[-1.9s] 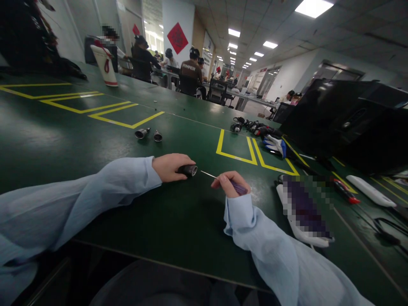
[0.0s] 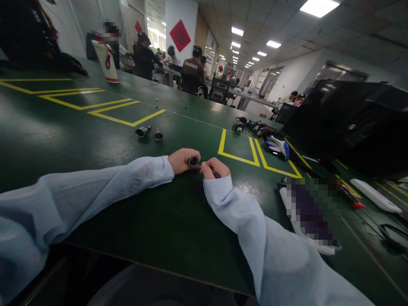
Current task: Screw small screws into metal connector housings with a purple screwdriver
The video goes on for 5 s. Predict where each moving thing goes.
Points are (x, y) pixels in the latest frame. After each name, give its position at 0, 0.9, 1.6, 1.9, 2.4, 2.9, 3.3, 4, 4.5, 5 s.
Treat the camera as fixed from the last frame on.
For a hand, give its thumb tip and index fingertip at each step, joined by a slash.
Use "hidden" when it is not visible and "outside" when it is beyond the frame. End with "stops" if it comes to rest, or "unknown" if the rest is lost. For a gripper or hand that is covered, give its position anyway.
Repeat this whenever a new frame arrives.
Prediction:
purple screwdriver: (211, 171) (203, 160) (202, 160) (202, 159) (201, 161) (203, 161) (203, 159) (203, 161) stops
metal connector housing: (193, 161) (187, 154) (185, 153) (185, 153) (184, 153) (185, 154) (185, 155) (186, 158) (185, 160) (187, 161)
left hand: (201, 168)/(197, 165) (197, 161)/(192, 158) (195, 161)/(191, 156) (195, 160)/(190, 157) (194, 161)/(190, 158) (194, 161)/(190, 159) (194, 161)/(190, 159) (194, 166)/(191, 163) stops
right hand: (204, 163)/(203, 173) (206, 153)/(206, 159) (204, 149)/(203, 157) (202, 151)/(202, 157) (204, 150)/(203, 157) (202, 153)/(202, 159) stops

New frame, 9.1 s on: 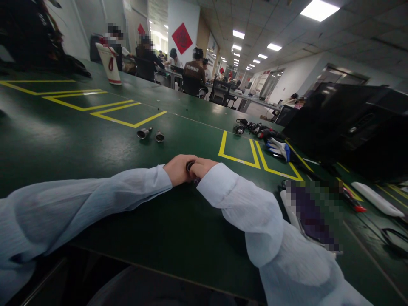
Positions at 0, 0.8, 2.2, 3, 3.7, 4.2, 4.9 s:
purple screwdriver: hidden (203, 173) (251, 162) (237, 155) (212, 169) (207, 173) (207, 173)
metal connector housing: (191, 167) (193, 169) (246, 163) (243, 162) (238, 160) stops
metal connector housing: (159, 136) (159, 136) hidden (186, 168) stops
left hand: (194, 176)/(201, 170) (198, 184)/(203, 171) unknown

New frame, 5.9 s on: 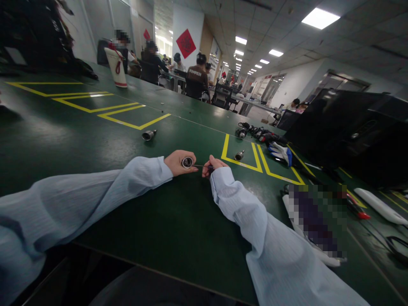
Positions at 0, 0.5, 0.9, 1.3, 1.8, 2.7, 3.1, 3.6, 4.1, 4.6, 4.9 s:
metal connector housing: (186, 162) (187, 162) (188, 161) (186, 160) (188, 160) (189, 164) (188, 166) (188, 167) stops
left hand: (198, 170)/(191, 167) (197, 170)/(192, 166) (198, 170)/(193, 165) (196, 167)/(191, 165) (195, 166)/(191, 165) (195, 169)/(193, 167) (194, 170)/(193, 170) (195, 171)/(193, 171) (196, 173)/(193, 172) (197, 176)/(193, 174) (198, 178)/(193, 176)

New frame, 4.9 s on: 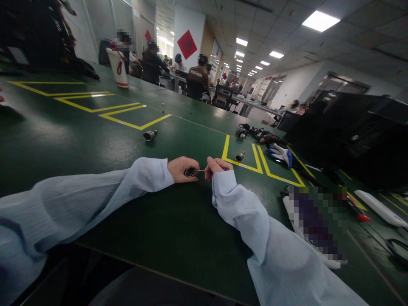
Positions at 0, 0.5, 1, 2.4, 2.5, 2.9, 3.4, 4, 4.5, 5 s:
purple screwdriver: (211, 171) (212, 170) (217, 163) hidden hidden (260, 156) (216, 167) (209, 179) (211, 173) (209, 173)
metal connector housing: (190, 172) (190, 171) (185, 160) hidden hidden (241, 145) stops
metal connector housing: (150, 135) (150, 135) (150, 135) (153, 135) (153, 136) (165, 141) (189, 166) (190, 169) stops
left hand: (199, 180)/(194, 177) (200, 182)/(195, 177) (201, 168)/(192, 164) (159, 135)/(147, 127) (161, 138)/(149, 130) (169, 144)/(169, 138) (197, 172)/(193, 166) (197, 180)/(191, 173) (193, 173)/(191, 173) (192, 172)/(191, 173)
right hand: (208, 156)/(207, 171) (213, 154)/(211, 169) (224, 153)/(220, 163) unknown

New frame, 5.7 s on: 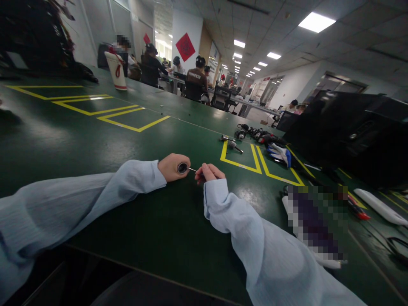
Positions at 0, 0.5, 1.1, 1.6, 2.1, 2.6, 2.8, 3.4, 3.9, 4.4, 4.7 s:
purple screwdriver: (202, 173) (204, 172) (198, 178) (194, 181) (198, 171) (200, 174) (202, 175) (203, 174) (205, 174) (204, 173) (206, 171)
metal connector housing: (182, 167) (181, 168) (180, 161) (179, 160) (178, 161) (180, 165) (181, 171) (180, 165) (182, 175) (182, 171) (181, 167)
right hand: (204, 163)/(199, 174) (206, 161)/(201, 172) (193, 172)/(189, 179) (185, 178)/(185, 184) (199, 165)/(195, 171) (197, 167)/(194, 176) (198, 167)/(196, 179) (205, 165)/(202, 175) (200, 165)/(201, 176) (207, 163)/(205, 174) (209, 165)/(206, 177)

